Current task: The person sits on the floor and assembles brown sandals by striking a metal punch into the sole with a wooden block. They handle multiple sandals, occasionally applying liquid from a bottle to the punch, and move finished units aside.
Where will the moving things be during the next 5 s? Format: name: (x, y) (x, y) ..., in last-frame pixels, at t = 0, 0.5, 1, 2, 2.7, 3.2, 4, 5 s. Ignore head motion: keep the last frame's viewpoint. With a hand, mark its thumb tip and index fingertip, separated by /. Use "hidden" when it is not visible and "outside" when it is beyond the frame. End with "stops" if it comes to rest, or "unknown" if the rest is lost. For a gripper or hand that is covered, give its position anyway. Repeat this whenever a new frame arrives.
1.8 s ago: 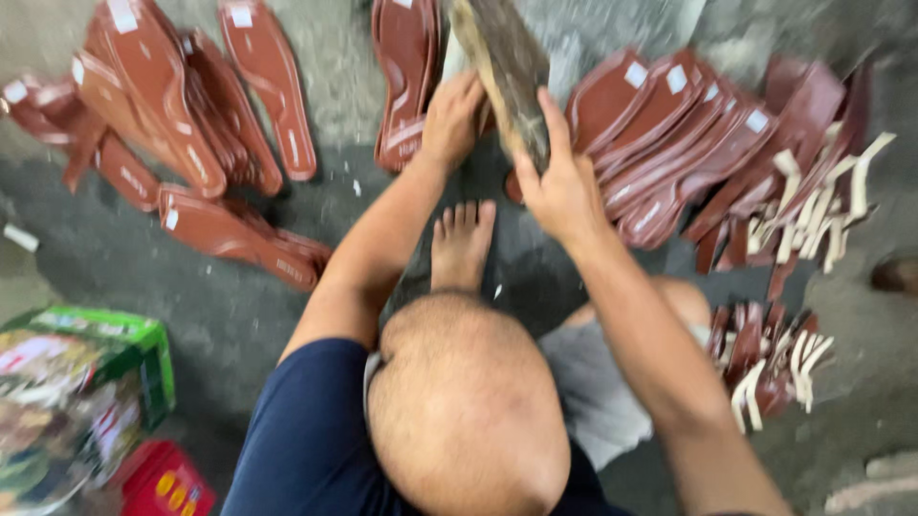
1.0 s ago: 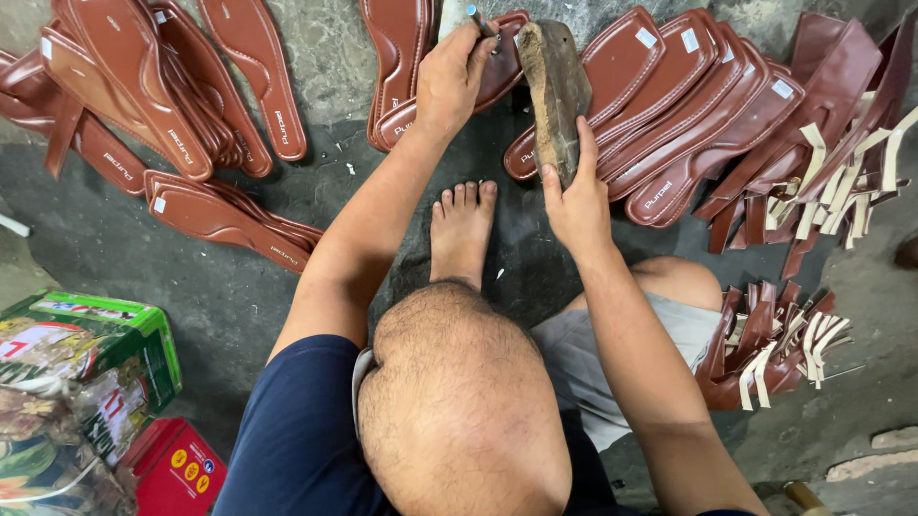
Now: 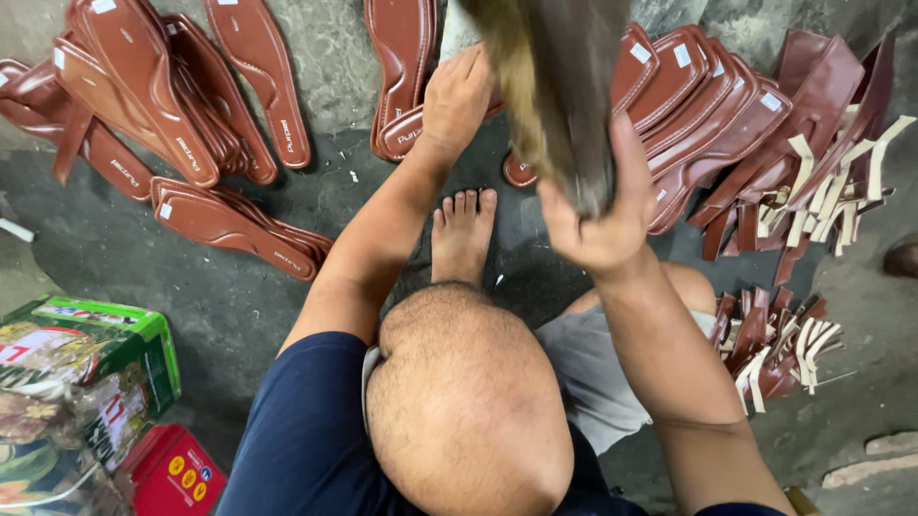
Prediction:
wooden block: (559, 86) (550, 116) (562, 113) (554, 112) (539, 123) stops
metal punch with blue end: (467, 30) (454, 21) (459, 89) (402, 101) (499, 164) (469, 131) (483, 144) (500, 136)
brown sandal sole: (410, 132) (410, 132) (482, 125) (258, 95) stops
left hand: (486, 80)/(486, 65) (477, 51)/(473, 46) (470, 121)/(460, 115) (427, 130)/(429, 94) (507, 186)/(514, 147) (486, 173)/(493, 112) (495, 188)/(499, 129) (503, 186)/(504, 121)
right hand: (552, 180)/(617, 125) (546, 178)/(585, 126) (555, 180)/(593, 136) (537, 187)/(576, 134) (527, 181)/(534, 169) (608, 112)/(635, 63) (538, 174)/(550, 152) (509, 185)/(541, 152)

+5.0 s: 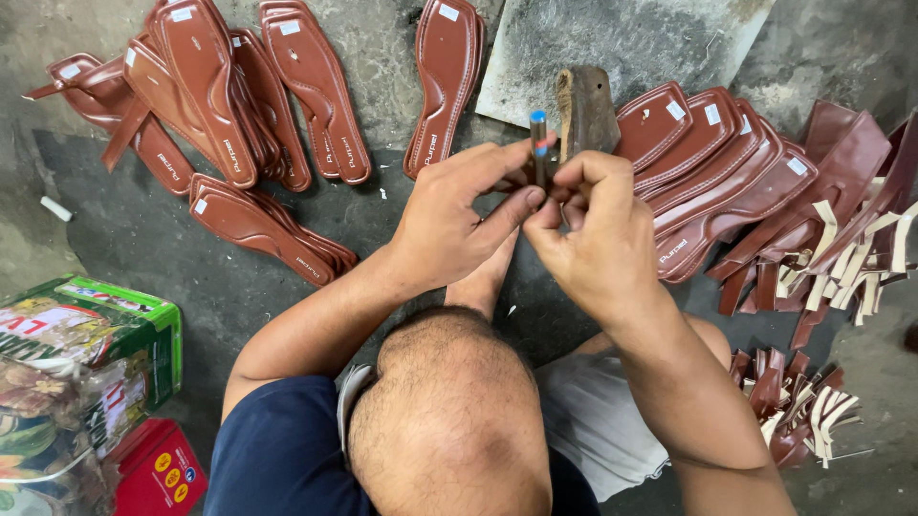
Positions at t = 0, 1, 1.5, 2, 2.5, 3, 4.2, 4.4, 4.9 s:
wooden block: (585, 118) (585, 118) (585, 118) (585, 118) (585, 118) (585, 118) (582, 130) (587, 126) (605, 143)
metal punch with blue end: (539, 151) (537, 166) (514, 155) (436, 45) (520, 170) (516, 174) (430, 78) (433, 77) (473, 87)
brown sandal sole: (445, 83) (445, 83) (445, 83) (445, 83) (445, 83) (445, 83) (445, 83) (444, 78) (495, 85)
left hand: (536, 199)/(545, 136) (531, 210)/(551, 149) (519, 201)/(540, 143) (461, 59)/(459, 53) (509, 177)/(528, 155) (521, 196)/(519, 163) (450, 103)/(452, 95) (445, 101)/(435, 94) (470, 120)/(464, 109)
right hand: (541, 200)/(577, 170) (554, 219)/(567, 190) (653, 152)/(685, 119) (610, 184)/(615, 172) (557, 223)/(583, 193) (582, 216)/(595, 206) (552, 204)/(608, 170) (563, 194)/(605, 168) (587, 217)/(631, 165)

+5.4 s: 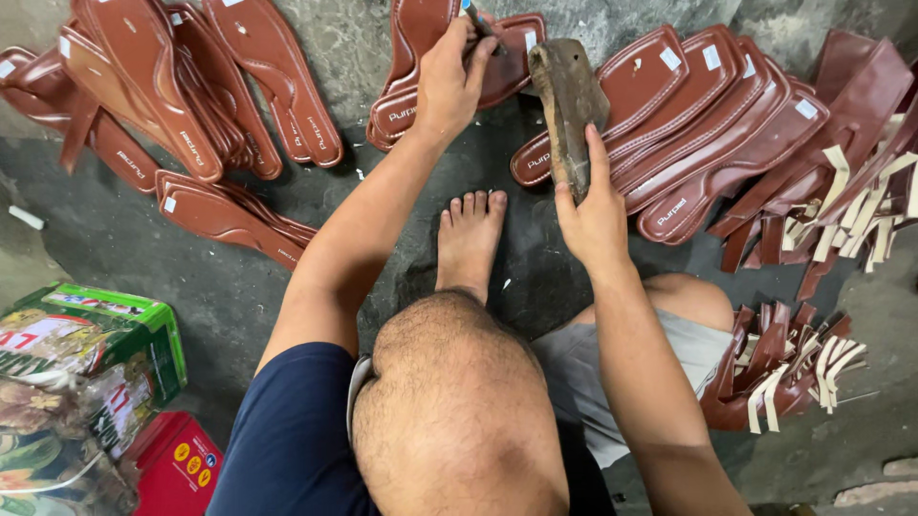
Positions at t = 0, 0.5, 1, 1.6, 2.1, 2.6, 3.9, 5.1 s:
wooden block: (569, 115) (567, 114) (564, 96) (564, 72) (565, 106) (564, 104) (563, 118) (557, 121)
metal punch with blue end: (476, 19) (480, 23) (508, 46) (501, 48) (487, 16) (498, 24) (443, 47) (454, 50)
brown sandal sole: (480, 79) (424, 101) (424, 101) (424, 101) (424, 101) (424, 101) (463, 66) (278, 78)
brown sandal sole with beige underside: (413, 43) (413, 43) (413, 43) (413, 43) (413, 43) (413, 43) (413, 43) (461, 77)
left hand: (490, 40)/(484, 26) (492, 42)/(491, 27) (500, 58)/(503, 33) (496, 64)/(498, 34) (498, 41)/(500, 22) (501, 45)/(501, 28) (451, 93)/(440, 83) (445, 87)/(439, 72)
right hand: (563, 184)/(597, 123) (560, 184)/(595, 124) (562, 171)/(602, 102) (550, 156)/(595, 91) (554, 173)/(594, 115) (552, 170)/(591, 111) (557, 182)/(597, 130) (556, 185)/(591, 127)

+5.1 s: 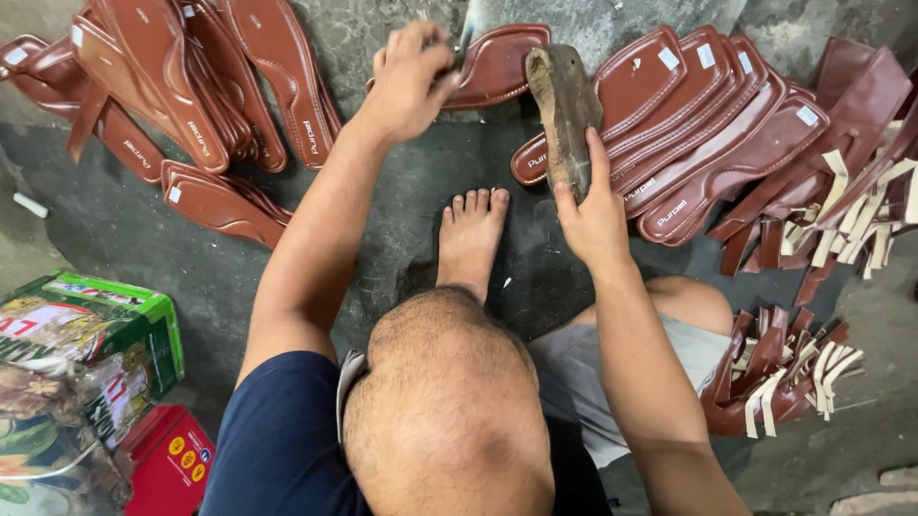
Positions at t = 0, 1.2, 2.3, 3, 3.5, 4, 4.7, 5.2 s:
wooden block: (565, 118) (516, 51) (567, 104) (565, 82) (582, 95) (585, 97) (576, 103) (579, 106)
metal punch with blue end: (463, 46) hidden (499, 30) (488, 33) (477, 55) (239, 69) (188, 186) (201, 201)
brown sandal sole with beige underside: (470, 72) (432, 84) (432, 84) (432, 84) (484, 69) (267, 64) stops
stack of brown sandal soles: (225, 204) (225, 204) (225, 204) (225, 204) (225, 204) (225, 204) (253, 203) (269, 216)
left hand: (454, 83)/(448, 67) (495, 69)/(501, 43) (504, 50)/(504, 37) (495, 51)/(489, 34) (469, 91)/(461, 74) (263, 80)/(257, 79) (201, 182)/(205, 179) (214, 202)/(216, 195)
right hand: (562, 183)/(599, 124) (527, 145)/(572, 64) (556, 169)/(597, 114) (554, 148)/(597, 88) (565, 165)/(613, 116) (572, 160)/(616, 112) (566, 167)/(609, 114) (566, 169)/(608, 117)

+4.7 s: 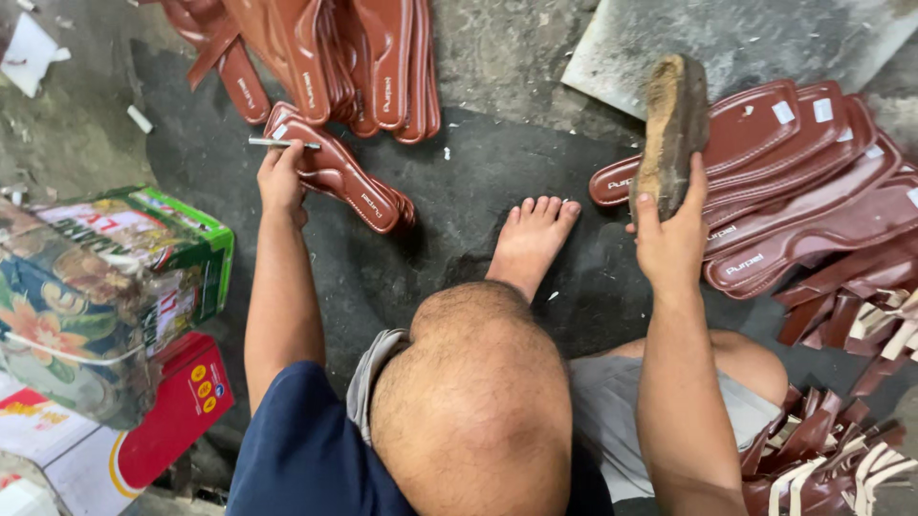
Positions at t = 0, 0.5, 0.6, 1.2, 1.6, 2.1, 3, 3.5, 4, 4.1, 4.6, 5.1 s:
wooden block: (670, 136) (672, 139) (672, 141) (672, 144) (665, 144) (674, 145) (692, 142) (667, 148) (667, 145) (666, 145) (675, 126) (664, 96)
metal punch with blue end: (284, 143) (292, 158) (291, 161) (458, 78) (532, 2) outside outside (615, 20) (600, 54) (601, 55) (618, 69) (613, 85)
brown sandal sole with beige underside: (387, 43) (387, 43) (387, 43) (387, 43) (387, 43) outside (329, 2) stops
stack of brown sandal soles: (339, 169) (349, 184) (353, 186) (466, 158) (528, 74) (542, 63) stops
brown sandal sole: hidden hidden hidden hidden (527, 68) (537, 69) (548, 63) (596, 125) stops
left hand: (296, 142)/(300, 140) (303, 162)/(306, 157) (302, 165)/(305, 160) (455, 103)/(470, 81) (532, 9)/outside (442, 11)/outside outside (610, 51)/(614, 36) (614, 74)/(606, 66) (615, 76)/(607, 66) (617, 85)/(615, 65) (593, 96)/(607, 72)
right hand: (644, 197)/(701, 153) (644, 198)/(699, 156) (644, 199)/(699, 157) (643, 203)/(697, 160) (639, 206)/(692, 160) (645, 205)/(699, 162) (662, 206)/(720, 167) (643, 211)/(700, 166) (642, 209)/(698, 165) (642, 209)/(698, 165) (650, 194)/(711, 144) (642, 181)/(706, 126)

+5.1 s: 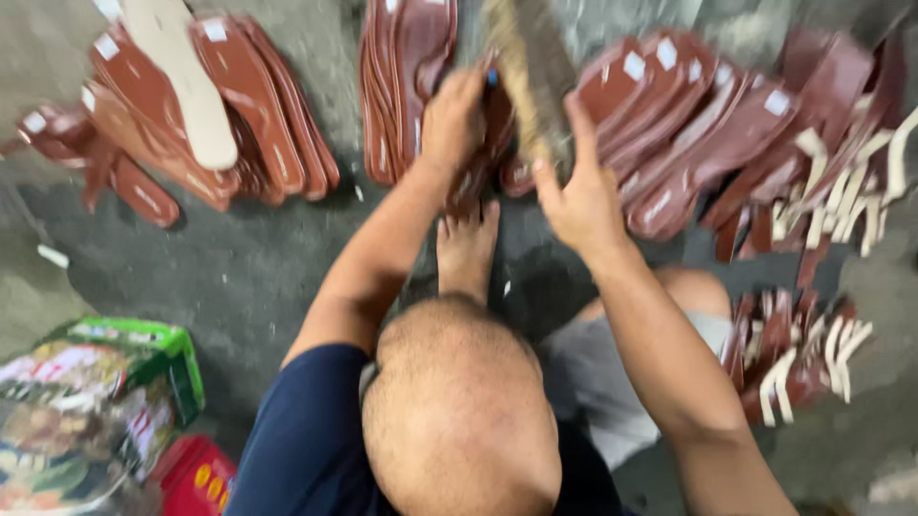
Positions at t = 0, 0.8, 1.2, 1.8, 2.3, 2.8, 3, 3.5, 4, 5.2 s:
wooden block: (531, 79) (551, 114) (551, 115) (502, 61) (547, 117) (568, 127) (565, 125) (566, 125) (552, 127) (487, 84)
metal punch with blue end: (492, 76) (475, 42) (478, 47) (478, 88) (478, 122) (261, 110) (348, 75) (436, 40) (478, 51) hidden
brown sandal sole: (489, 129) (489, 129) (489, 129) (489, 129) (484, 98) (267, 105) (261, 109) stops
brown sandal sole: (420, 64) (420, 64) (420, 64) (420, 64) (420, 64) (420, 64) (420, 64) (452, 80) (481, 104) hidden
left hand: (479, 92)/(482, 66) (493, 60)/(480, 60) (496, 62)/(482, 62) (485, 91)/(487, 59) (490, 141)/(476, 131) (296, 115)/(286, 115) (378, 101)/(360, 96) (447, 64)/(435, 56) (489, 70)/(478, 61) (484, 90)/(484, 58)
right hand: (540, 161)/(578, 95) (549, 179)/(584, 123) (549, 179)/(584, 125) (521, 147)/(555, 72) (542, 180)/(580, 127) (563, 184)/(599, 134) (561, 185)/(598, 136) (560, 184)/(596, 132) (551, 189)/(586, 133) (514, 159)/(559, 84)

